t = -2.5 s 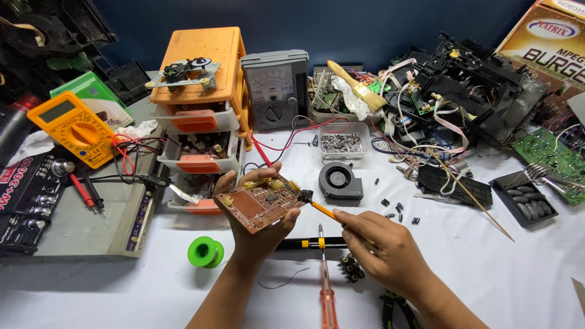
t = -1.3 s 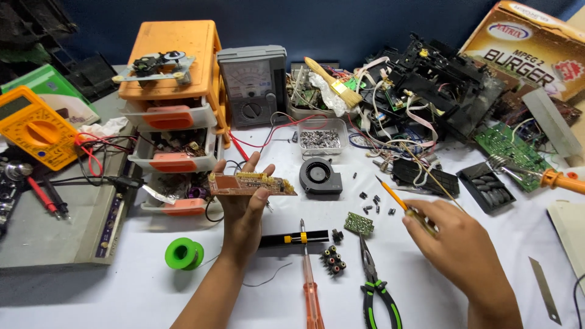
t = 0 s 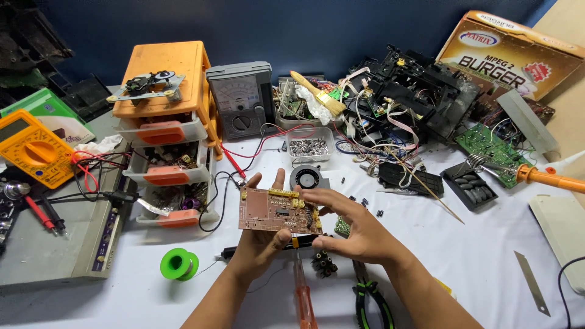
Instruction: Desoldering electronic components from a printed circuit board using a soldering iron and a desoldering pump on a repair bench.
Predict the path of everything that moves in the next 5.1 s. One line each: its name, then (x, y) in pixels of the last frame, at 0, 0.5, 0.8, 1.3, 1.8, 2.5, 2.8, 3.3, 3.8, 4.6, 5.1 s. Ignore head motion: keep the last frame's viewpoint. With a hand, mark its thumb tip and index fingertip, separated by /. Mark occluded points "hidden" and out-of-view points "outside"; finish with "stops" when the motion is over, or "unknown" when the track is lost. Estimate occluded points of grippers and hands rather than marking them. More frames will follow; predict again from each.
brown and green printed circuit board: (279, 211) (293, 196) (294, 196) (294, 197) (298, 193) (306, 192) (305, 196) (303, 199) (302, 199) (304, 196) (298, 192)
left hand: (287, 230)/(262, 177) (295, 220)/(261, 165) (296, 223)/(254, 163) (282, 210)/(260, 170) (270, 195)/(262, 206) (269, 195)/(270, 200) (268, 199)/(272, 183) (273, 203)/(279, 188) (271, 204)/(274, 188) (272, 202)/(278, 187) (257, 196)/(271, 174)
right hand: (312, 241)/(301, 196) (321, 226)/(323, 185) (322, 226)/(323, 185) (323, 228)/(322, 198) (335, 200)/(324, 194) (344, 190)/(334, 191) (341, 192)/(330, 192) (340, 194)/(329, 190) (338, 193)/(326, 191) (341, 194)/(330, 186) (337, 196)/(328, 180)

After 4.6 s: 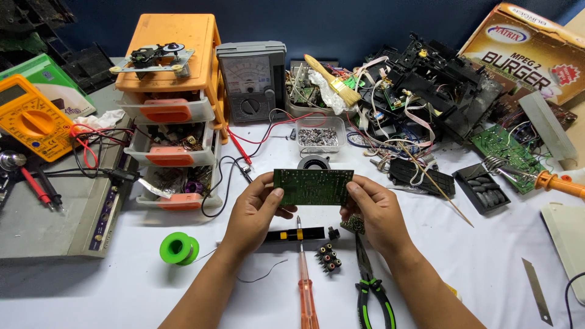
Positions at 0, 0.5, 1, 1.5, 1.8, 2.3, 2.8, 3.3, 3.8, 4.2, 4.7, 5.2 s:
brown and green printed circuit board: (313, 187) (308, 183) (295, 181) (302, 179) (306, 178) (311, 178) (310, 179) (310, 179) (306, 183) stops
left hand: (279, 191)/(287, 176) (266, 184)/(281, 162) (272, 189)/(249, 151) (282, 194)/(265, 154) (285, 198)/(269, 156) (277, 197)/(271, 155) (299, 209)/(269, 153) (283, 201)/(271, 156) (274, 188)/(266, 162) (274, 190)/(263, 169) stops
right hand: (351, 188)/(340, 179) (348, 190)/(340, 172) (338, 197)/(340, 171) (343, 193)/(343, 172) (346, 191)/(347, 170) (351, 189)/(351, 167) (351, 190)/(352, 167) (351, 189)/(352, 167) (348, 192)/(348, 170) stops

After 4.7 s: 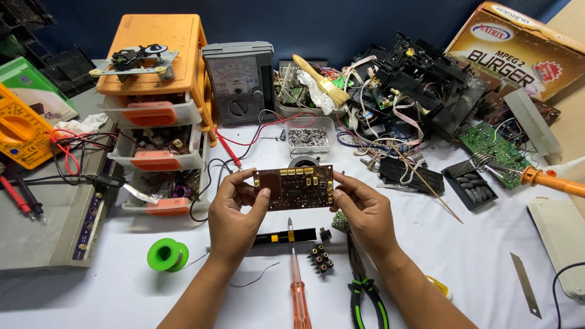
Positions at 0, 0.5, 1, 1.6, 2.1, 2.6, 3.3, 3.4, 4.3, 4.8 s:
left hand: (264, 192)/(252, 172) (264, 191)/(252, 170) (265, 191)/(253, 170) (266, 190)/(257, 171) (269, 192)/(260, 169) (267, 194)/(261, 169) (255, 195)/(258, 168) (254, 195)/(257, 168) (258, 186)/(279, 197) (255, 186)/(269, 182)
right hand: (336, 194)/(334, 174) (336, 195)/(335, 173) (336, 196)/(334, 173) (336, 196)/(333, 174) (336, 196)/(336, 175) (338, 194)/(339, 175) (338, 192)/(342, 171) (339, 192)/(342, 173) (342, 190)/(337, 191) (340, 190)/(337, 196)

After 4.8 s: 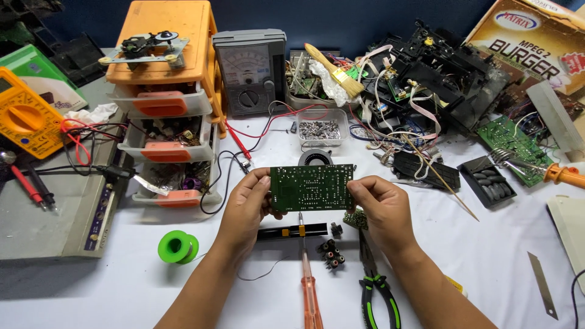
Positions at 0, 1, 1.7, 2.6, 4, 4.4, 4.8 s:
brown and green printed circuit board: (312, 187) (307, 184) (307, 184) (325, 184) (320, 186) stops
left hand: (265, 179)/(280, 175) (268, 178)/(276, 171) (269, 179)/(274, 171) (279, 196)/(283, 188) (281, 191)/(282, 186) (280, 188)/(283, 186) (281, 189)/(277, 188)
right hand: (353, 184)/(349, 190) (352, 183)/(341, 182) (350, 183)/(339, 181) (359, 193)/(367, 179) (357, 185)/(357, 171) (351, 185)/(350, 173) (353, 189)/(354, 175)

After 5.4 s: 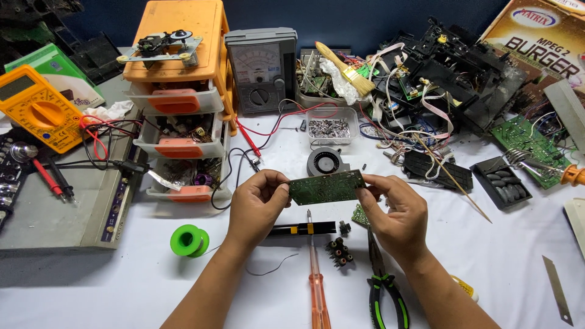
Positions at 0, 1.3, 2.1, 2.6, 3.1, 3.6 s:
brown and green printed circuit board: (326, 187) (299, 197) (373, 141) (373, 138) (310, 145) (303, 160)
left hand: (285, 189)/(289, 185) (265, 174)/(268, 172) (288, 161)/(290, 169) (333, 117)/(337, 105) (280, 152)/(289, 140) (274, 165)/(277, 149)
right hand: (359, 188)/(360, 176) (330, 234)/(324, 227) (401, 167)/(408, 158) (408, 156)/(412, 149) (434, 169)/(453, 123) (401, 142)/(400, 135)

